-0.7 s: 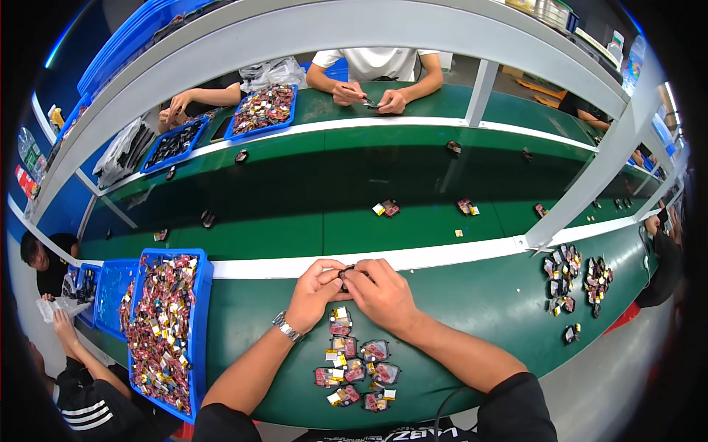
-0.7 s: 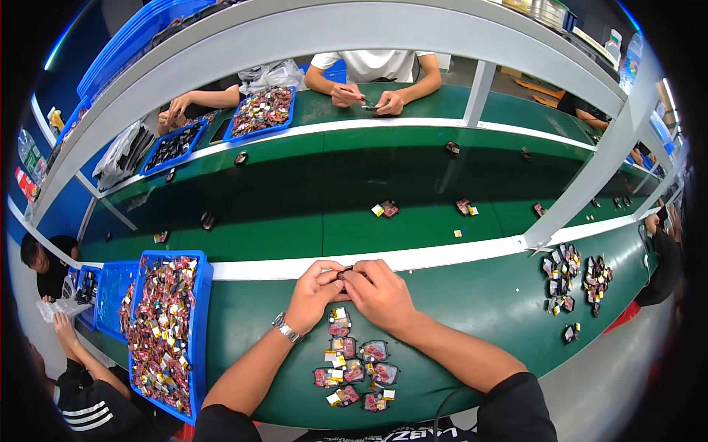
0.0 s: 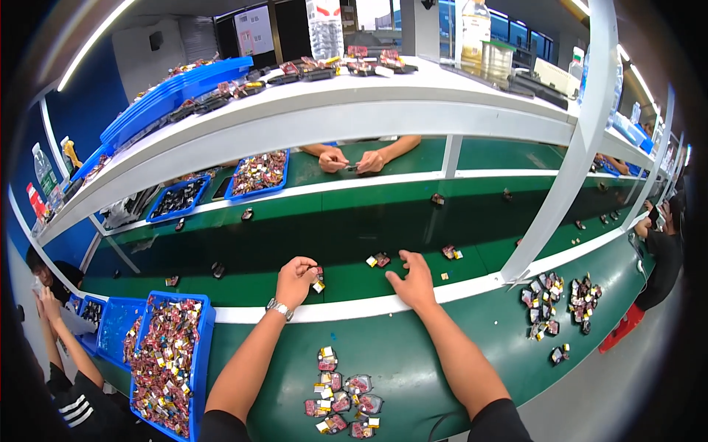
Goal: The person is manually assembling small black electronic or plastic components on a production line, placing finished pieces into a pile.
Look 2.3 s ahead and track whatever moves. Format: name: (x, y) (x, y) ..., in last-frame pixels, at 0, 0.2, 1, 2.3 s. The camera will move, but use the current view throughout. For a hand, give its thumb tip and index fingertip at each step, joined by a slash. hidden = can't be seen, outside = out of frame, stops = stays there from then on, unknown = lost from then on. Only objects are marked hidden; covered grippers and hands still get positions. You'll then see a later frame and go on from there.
small black component with red circuit board: (379, 260) (379, 260) (333, 331) (333, 333)
left hand: (314, 271)/(315, 266) (319, 269)/(317, 264) (318, 323)/(331, 314) (329, 336)/(334, 321)
right hand: (388, 275)/(401, 254) (385, 274)/(398, 250) (345, 332)/(327, 304) (338, 334)/(336, 330)

